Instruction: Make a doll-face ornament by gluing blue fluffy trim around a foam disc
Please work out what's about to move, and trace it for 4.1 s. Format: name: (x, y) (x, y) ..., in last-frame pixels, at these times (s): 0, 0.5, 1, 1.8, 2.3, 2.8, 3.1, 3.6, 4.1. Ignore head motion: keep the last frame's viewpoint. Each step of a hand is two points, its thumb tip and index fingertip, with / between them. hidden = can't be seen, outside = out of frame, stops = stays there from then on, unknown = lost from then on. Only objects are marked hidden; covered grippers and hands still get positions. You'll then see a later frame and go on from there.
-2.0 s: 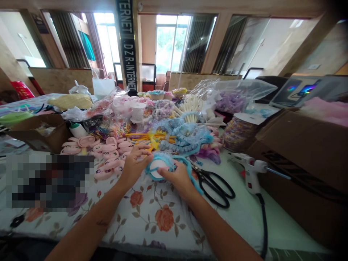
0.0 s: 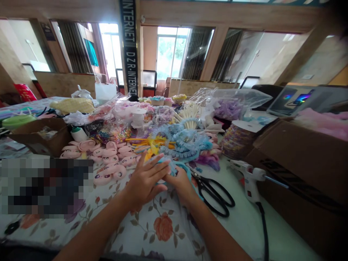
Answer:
foam disc ornament with blue trim: (167, 168) (163, 170) (166, 165) (160, 164) (156, 159) (166, 162) (166, 170) (165, 175) (165, 176)
left hand: (164, 185)/(171, 166) (157, 170)/(159, 151) (149, 162)/(151, 145) (156, 161)/(149, 157) (153, 159)/(144, 156) (147, 154)/(140, 149) (154, 164)/(148, 150) (164, 179)/(164, 168) (164, 179)/(165, 173)
right hand: (160, 171)/(162, 168) (163, 168)/(163, 165) (167, 164)/(166, 163) (165, 165)/(164, 163) (157, 169)/(158, 161) (170, 163)/(171, 160) (168, 167)/(168, 164) (164, 174)/(164, 171) (167, 166)/(168, 174)

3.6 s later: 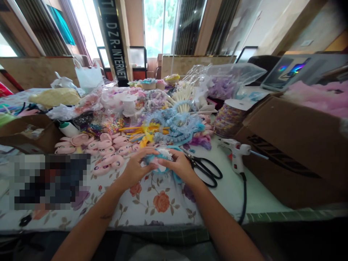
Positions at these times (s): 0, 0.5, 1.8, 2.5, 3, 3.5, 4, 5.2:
foam disc ornament with blue trim: (159, 160) (160, 161) (154, 153) (146, 149) (115, 132) (140, 150) (146, 148) (142, 190)
blue fluffy trim strip: (177, 178) (177, 178) (177, 178) (177, 178) (177, 178) (181, 167) (208, 120) (170, 156)
left hand: (159, 164)/(158, 154) (159, 165)/(159, 159) (151, 151)/(148, 143) (145, 149)/(142, 140) (114, 134)/(107, 126) (139, 152)/(138, 139) (145, 152)/(145, 139) (135, 195)/(150, 162)
right hand: (158, 160)/(159, 157) (161, 153)/(162, 160) (163, 150)/(160, 147) (146, 167)/(154, 141) (193, 141)/(188, 140) (178, 145)/(182, 147) (184, 100)/(188, 98) (156, 143)/(157, 143)

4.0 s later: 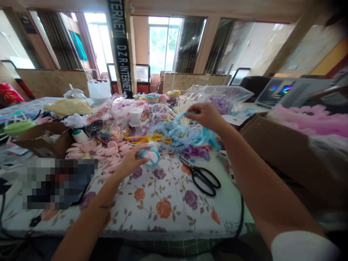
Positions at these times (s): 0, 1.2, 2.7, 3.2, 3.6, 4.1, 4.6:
foam disc ornament with blue trim: (150, 156) (147, 193) (132, 197) (150, 157) (161, 162) (169, 164) (167, 167)
blue fluffy trim strip: (202, 134) (173, 162) (178, 167) (193, 161) stops
left hand: (149, 159)/(150, 148) (140, 198)/(154, 169) (131, 196)/(153, 177) (149, 157)/(142, 144) (158, 163)/(157, 150) (166, 168)/(154, 148) (164, 173)/(163, 166)
right hand: (184, 116)/(187, 115) (160, 152)/(161, 152) (200, 167)/(194, 165) (239, 181)/(236, 177) (240, 180)/(246, 177) (169, 171)/(174, 156) (165, 174)/(172, 157)

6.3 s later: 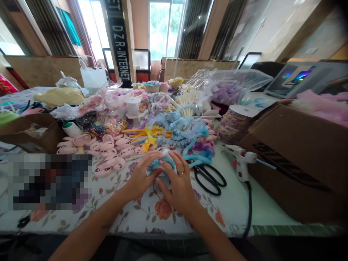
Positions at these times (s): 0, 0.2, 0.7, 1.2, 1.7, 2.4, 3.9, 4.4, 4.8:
foam disc ornament with blue trim: (162, 164) (161, 163) (160, 161) (154, 159) stops
white hot glue gun: (241, 159) (241, 159) (241, 159) (240, 157) (184, 180) (177, 180) (180, 180) (179, 181) (177, 179)
left hand: (161, 168)/(163, 157) (160, 168)/(163, 158) (158, 163)/(159, 155) (154, 158)/(154, 150) (152, 157)/(153, 149) (153, 159)/(156, 151) (153, 159)/(155, 151) (154, 158)/(153, 149) (153, 158)/(155, 152)
right hand: (161, 178)/(160, 164) (159, 178)/(157, 165) (220, 175)/(226, 168) (230, 160)/(241, 169) (175, 191)/(173, 188) (167, 184)/(165, 194) (168, 186)/(169, 202) (167, 185)/(165, 186) (168, 184)/(163, 188)

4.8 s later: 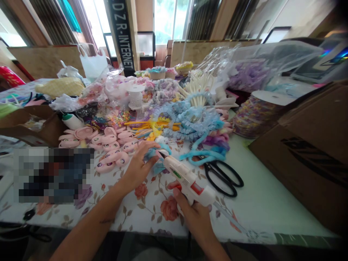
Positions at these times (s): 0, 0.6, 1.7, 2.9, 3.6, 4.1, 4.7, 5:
white hot glue gun: (188, 181) (189, 182) (189, 182) (193, 182) (195, 181) (195, 182) stops
right hand: (176, 185)/(170, 188) (175, 187)/(171, 189) (175, 187)/(174, 204) (178, 185)/(177, 205) (178, 184)/(179, 201) (177, 184)/(178, 207) (178, 185)/(175, 193) (177, 184)/(174, 193)

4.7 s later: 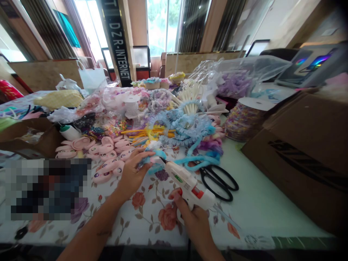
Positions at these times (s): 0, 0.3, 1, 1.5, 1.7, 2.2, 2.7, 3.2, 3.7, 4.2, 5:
foam disc ornament with blue trim: (154, 160) (154, 161) (155, 161) (154, 161) (153, 160) (151, 158) (144, 153) (131, 146) (134, 148) (144, 159) (153, 177)
blue fluffy trim strip: (192, 159) (192, 159) (192, 159) (192, 159) (192, 159) (192, 159) (192, 159) (192, 159) (192, 159) (172, 162) (189, 163)
white hot glue gun: (188, 187) (185, 189) (188, 187) (188, 187) (188, 186) (185, 188) (273, 173) (261, 168) stops
left hand: (152, 161)/(154, 154) (153, 161)/(155, 154) (153, 161)/(154, 155) (153, 161)/(155, 154) (152, 161)/(151, 153) (150, 158)/(145, 147) (143, 151)/(137, 142) (129, 145)/(123, 137) (133, 149)/(131, 139) (143, 157)/(143, 147) (154, 177)/(161, 163)
right hand: (174, 192)/(172, 200) (173, 191)/(170, 200) (173, 191)/(176, 212) (173, 192)/(174, 214) (175, 190)/(174, 204) (172, 193)/(168, 201) (261, 177)/(258, 178) (265, 182)/(266, 183) (151, 171)/(150, 175) (170, 153)/(171, 156) (161, 166)/(160, 171)

